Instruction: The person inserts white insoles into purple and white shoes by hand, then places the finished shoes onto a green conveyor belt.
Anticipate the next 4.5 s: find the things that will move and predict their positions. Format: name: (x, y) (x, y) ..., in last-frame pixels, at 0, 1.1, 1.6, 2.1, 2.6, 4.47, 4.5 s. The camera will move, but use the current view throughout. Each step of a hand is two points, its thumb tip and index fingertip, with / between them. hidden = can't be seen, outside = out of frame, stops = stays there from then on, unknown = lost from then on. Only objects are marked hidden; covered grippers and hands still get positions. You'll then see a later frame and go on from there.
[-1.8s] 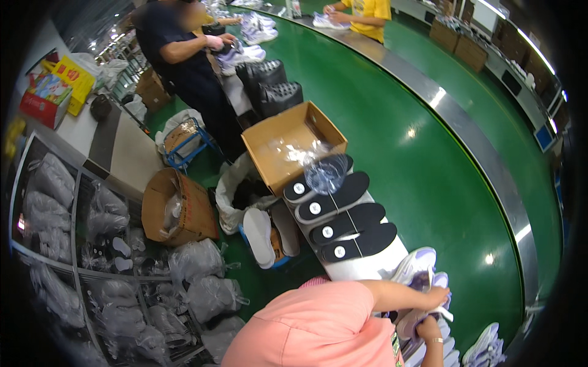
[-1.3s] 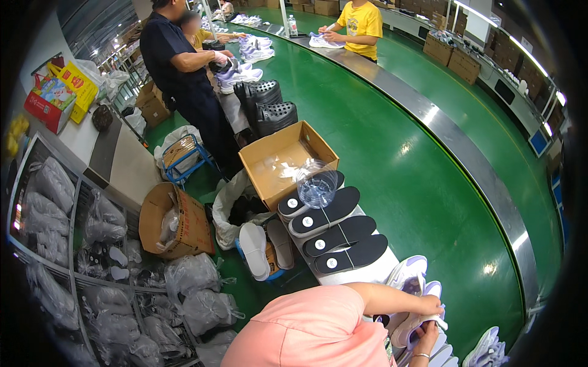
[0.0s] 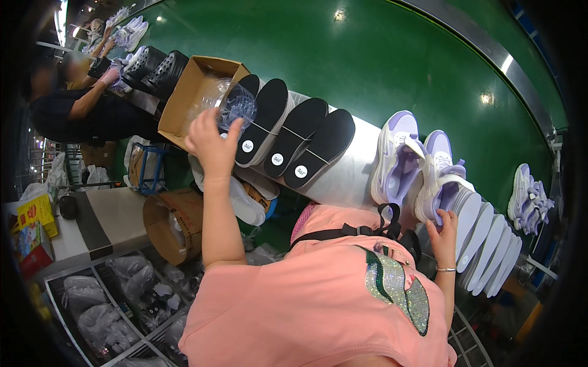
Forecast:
purple and white sneaker: (396, 161) (396, 161) (387, 149) (385, 150) (392, 143) (348, 54) (348, 54)
purple and white sneaker: (438, 179) (439, 174) (414, 162) (409, 163) (409, 163) (390, 72) (390, 72)
purple and white sneaker: (520, 195) (520, 195) (520, 195) (520, 195) (520, 195) (397, 187) (397, 186)
purple and white sneaker: (533, 204) (533, 204) (533, 204) (533, 204) (533, 204) (421, 170) (421, 169)
left hand: (237, 122)/(216, 110) (179, 140)/(180, 145) (331, 158)/(335, 136) (398, 133)/(393, 123) (393, 183)/(392, 152) (242, 197)/(247, 196) (242, 198)/(246, 195)
right hand: (432, 223)/(439, 210) (428, 221)/(434, 213) (401, 212)/(408, 202) (427, 155)/(427, 145) (429, 176)/(424, 171) (413, 232)/(420, 223) (414, 232)/(420, 222)

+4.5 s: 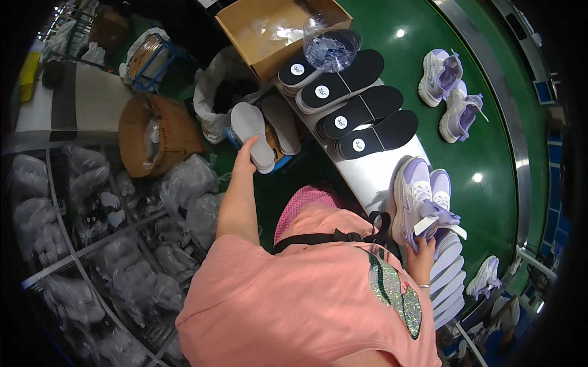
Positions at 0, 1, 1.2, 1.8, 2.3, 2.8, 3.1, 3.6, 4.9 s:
tied bundle of white insoles: (254, 136) (268, 131) (243, 157) (461, 308) (357, 347) (324, 309) (332, 311) (354, 301) (370, 297)
clear plastic bag of insoles: hidden hidden hidden (368, 280) (368, 280) (368, 280) (368, 280) (368, 282) (374, 295)
left hand: (255, 136)/(256, 136) (263, 132)/(272, 130) (222, 172)/(243, 158) (412, 271)/(423, 245) (344, 337)/(352, 321) (361, 290)/(362, 279) (376, 296)/(391, 295) (369, 284)/(370, 280) (352, 260)/(355, 258)
right hand: (407, 247)/(416, 241) (424, 246)/(431, 242) (427, 246)/(434, 237) (414, 312)/(455, 297) (346, 342)/(355, 326) (323, 309)/(317, 302) (330, 311)/(326, 309) (347, 294)/(356, 296) (291, 270)/(289, 267)

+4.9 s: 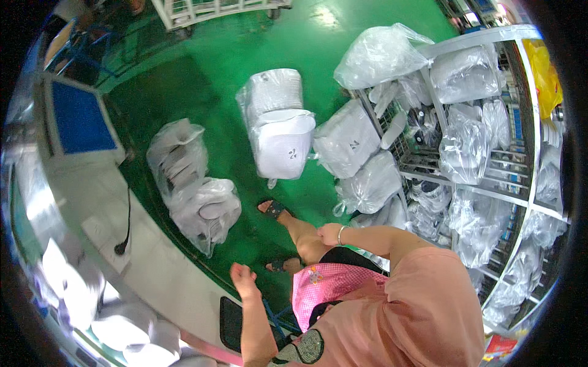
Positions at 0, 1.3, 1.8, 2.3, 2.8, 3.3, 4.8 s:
left hand: (246, 266)/(241, 264) (333, 316)/(329, 313) (327, 305)/(326, 300) (328, 312)/(329, 306) (320, 327)/(320, 320) outside outside
right hand: (323, 239)/(323, 239) outside outside outside outside outside outside

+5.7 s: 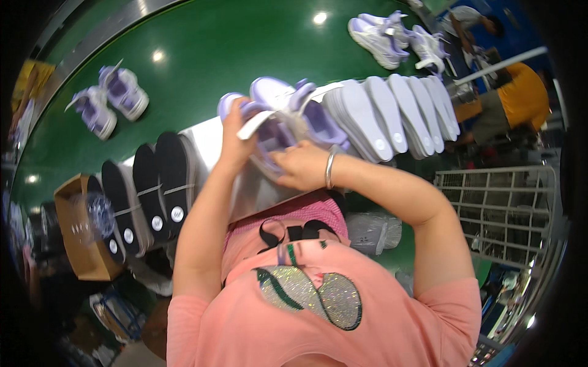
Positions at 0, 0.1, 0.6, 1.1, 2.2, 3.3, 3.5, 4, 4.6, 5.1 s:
purple and white sneaker: (257, 134) (245, 137) (232, 123) (232, 123) (232, 123) (214, 88) (191, 44) (188, 55) stops
purple and white sneaker: (299, 112) (299, 112) (303, 118) (309, 129) (308, 129) (262, 107) (233, 53) (227, 52) stops
purple and white sneaker: (377, 43) (377, 43) (377, 43) (377, 43) (377, 43) (377, 43) (377, 43) (360, 49) (316, 47) (303, 128)
purple and white sneaker: (388, 28) (388, 28) (388, 28) (388, 28) (388, 28) (388, 28) (388, 28) (372, 26) (342, 22) (330, 106)
white insole: (274, 145) (253, 150) (239, 138) (239, 138) (239, 138) hidden hidden hidden hidden hidden
white insole: (388, 113) (388, 113) (385, 103) (348, 158) hidden hidden hidden hidden hidden hidden
left hand: (258, 118)/(254, 101) (230, 117)/(228, 95) (310, 101)/(295, 86) (309, 108)/(297, 98) (302, 108)/(295, 100) (238, 102)/(225, 72) (222, 50)/(205, 27) (306, 122)/(299, 104) (307, 89)/(285, 70) (302, 125)/(292, 102)
right hand: (287, 176)/(282, 165) (292, 157)/(285, 138) (386, 119)/(400, 114) (334, 145)/(337, 146) (327, 145)/(326, 143) (310, 128)/(307, 112) (373, 56)/(373, 52) (378, 52)/(381, 46) (346, 44)/(353, 47) (349, 124)/(350, 119)

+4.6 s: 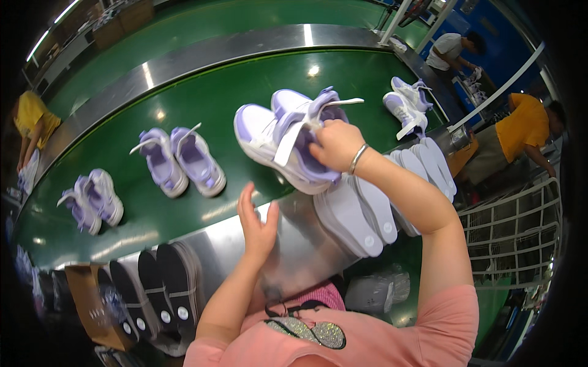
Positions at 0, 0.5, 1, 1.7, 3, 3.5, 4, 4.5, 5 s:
purple and white sneaker: (283, 151) (274, 242) (279, 237) (282, 234) (287, 231) (251, 232) (261, 227) stops
purple and white sneaker: (311, 114) (301, 220) (314, 210) (314, 210) (314, 210) (314, 210) (322, 213) (320, 224) (329, 226)
white insole: hidden (351, 217) (357, 198) (306, 246) (310, 238) (254, 248) (264, 242) stops
white insole: hidden (371, 224) (371, 224) (371, 224) (371, 224) (371, 224) (387, 190) (351, 253) (345, 242)
left hand: (275, 206)/(251, 185) (272, 242)/(259, 223) (276, 223)/(269, 215) (287, 235)/(278, 220) (291, 235)/(285, 217) (238, 227)/(226, 202) (323, 195)/(312, 180) (324, 212)/(316, 205) (330, 218)/(323, 210)
right hand: (313, 147)/(324, 144) (318, 243)/(321, 234) (358, 213)/(371, 201) (313, 264)/(316, 252) (324, 270)/(319, 259) (363, 205)/(364, 195) (390, 196)/(401, 190) (340, 238)/(346, 233) (359, 249)/(362, 244)

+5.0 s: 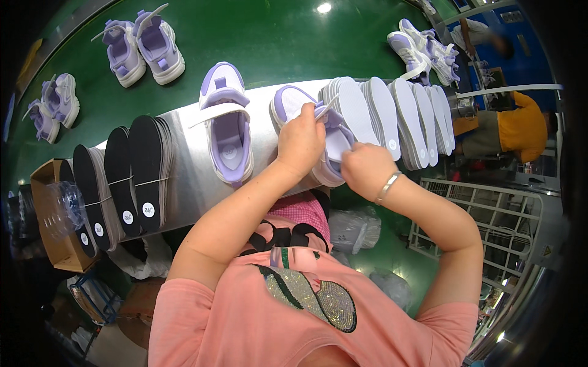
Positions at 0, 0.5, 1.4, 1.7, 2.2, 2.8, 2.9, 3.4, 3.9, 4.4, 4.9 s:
purple and white sneaker: (226, 124) (226, 124) (226, 124) (226, 124) (226, 124) (226, 124) (226, 124) (226, 124) (242, 103) (196, 28) (190, 26)
purple and white sneaker: (314, 133) (314, 134) (317, 133) (319, 137) (318, 132) (318, 133) (320, 132) (322, 134) (308, 128) (243, 48) (233, 23)
pair of purple and white sneakers: (413, 51) (413, 51) (413, 51) (413, 51) (413, 51) (413, 51) (413, 51) (413, 51) (413, 51) (413, 51) (397, 36)
white insole: (337, 147) (335, 147) (331, 146) (334, 151) hidden hidden hidden (337, 146) (317, 144) (277, 83) (237, 28)
left hand: (319, 122)/(311, 111) (324, 117)/(315, 110) (313, 127)/(307, 117) (313, 133)/(305, 122) (327, 121)/(321, 111) (326, 122)/(321, 111) (325, 121)/(320, 110) (325, 115)/(316, 107) (273, 136)/(260, 120) (234, 37)/(216, 30) (302, 124)/(303, 105)
right hand: (347, 168)/(351, 164) (328, 154)/(327, 150) (346, 170)/(336, 153) (346, 186)/(345, 172) (335, 158)/(335, 158) (337, 157)/(337, 159) (336, 157)/(335, 159) (353, 178)/(345, 168) (315, 181)/(317, 169) (381, 79)/(379, 67) (416, 60)/(416, 53)

